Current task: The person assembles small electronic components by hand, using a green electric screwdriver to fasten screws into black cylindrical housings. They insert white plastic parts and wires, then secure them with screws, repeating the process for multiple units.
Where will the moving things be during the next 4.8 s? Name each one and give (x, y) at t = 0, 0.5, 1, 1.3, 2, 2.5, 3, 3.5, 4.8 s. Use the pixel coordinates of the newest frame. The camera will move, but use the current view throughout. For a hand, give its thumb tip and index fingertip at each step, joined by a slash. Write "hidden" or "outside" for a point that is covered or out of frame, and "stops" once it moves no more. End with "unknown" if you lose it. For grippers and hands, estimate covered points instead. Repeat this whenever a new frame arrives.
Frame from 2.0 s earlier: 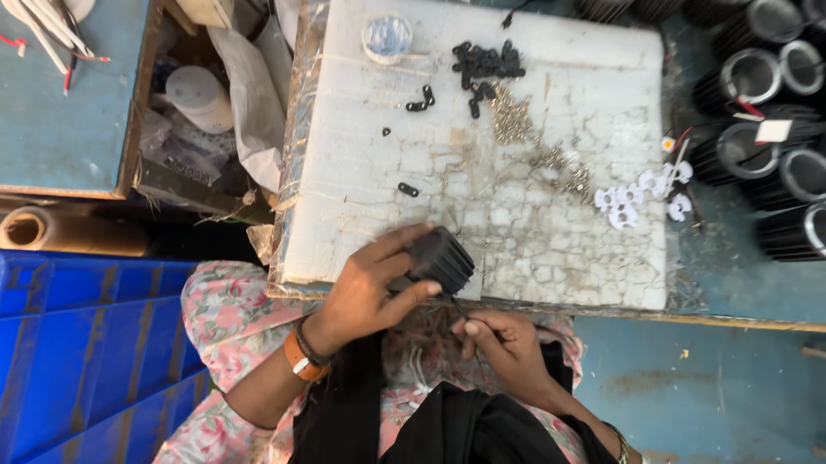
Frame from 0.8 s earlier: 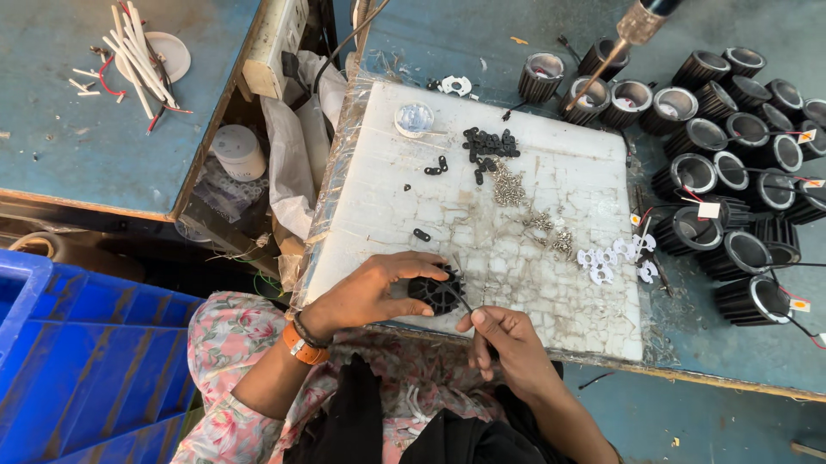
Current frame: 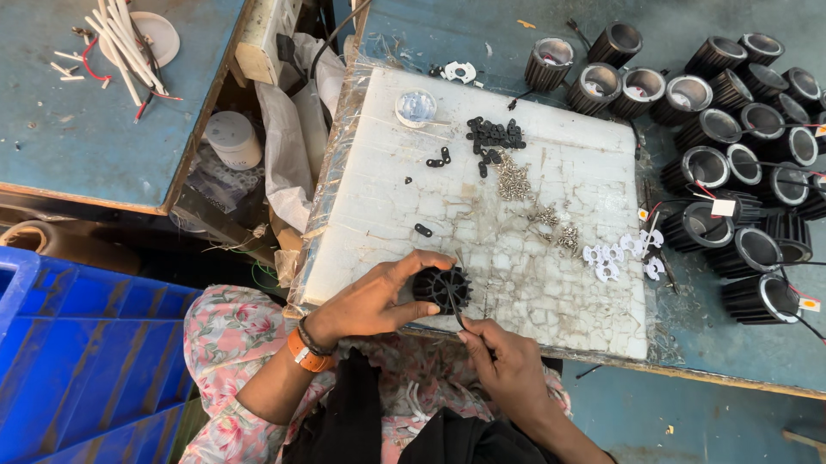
left hand: (434, 313)/(447, 265) (431, 330)/(445, 278) (433, 329)/(444, 278) (436, 322)/(443, 266) (433, 321)/(441, 267) (433, 311)/(452, 285) (435, 310)/(439, 260) (431, 316)/(453, 300) (446, 325)/(456, 300)
right hand: (463, 337)/(464, 326) (470, 347)/(471, 335) (479, 337)/(463, 346) (469, 342)/(463, 354) (467, 347)/(459, 356) (455, 325)/(443, 340) (470, 330)/(459, 346) (465, 328)/(452, 343) unknown

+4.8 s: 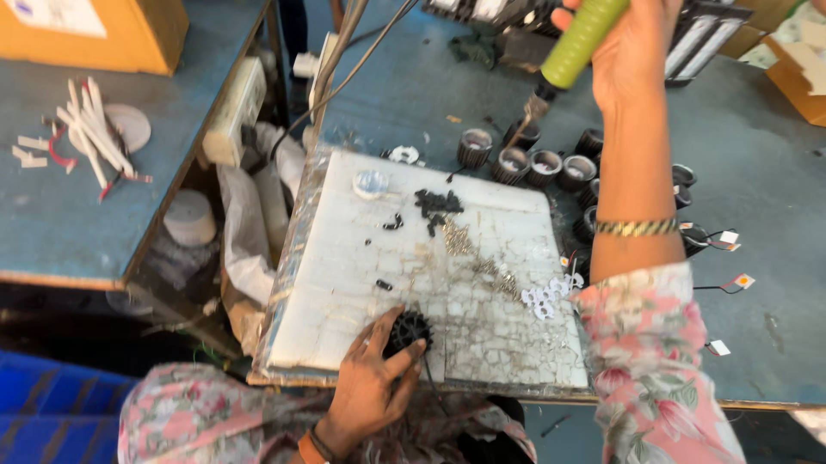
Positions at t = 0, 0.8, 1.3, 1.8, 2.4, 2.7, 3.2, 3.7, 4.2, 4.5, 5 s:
green electric screwdriver: hidden (480, 269) (466, 276) (457, 280) (470, 271) (535, 268) (560, 199) outside stops
small black plastic cable clamp: hidden hidden hidden hidden hidden hidden hidden hidden hidden (427, 224) (430, 258)

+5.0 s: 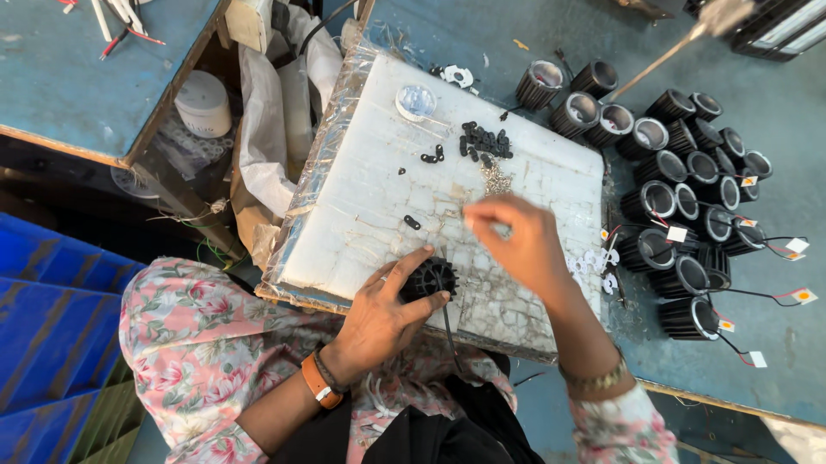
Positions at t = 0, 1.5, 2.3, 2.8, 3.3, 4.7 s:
green electric screwdriver: (716, 19) hidden hidden (681, 288) (650, 286) (623, 243)
small black plastic cable clamp: (466, 217) (484, 244) stops
small silver screw: hidden hidden (452, 245) (459, 309) (443, 308) hidden
left hand: (426, 311)/(444, 296) (452, 229)/(457, 223) (450, 249)/(438, 243) (447, 318)/(425, 306) (447, 325)/(426, 312) (438, 318)/(423, 283)

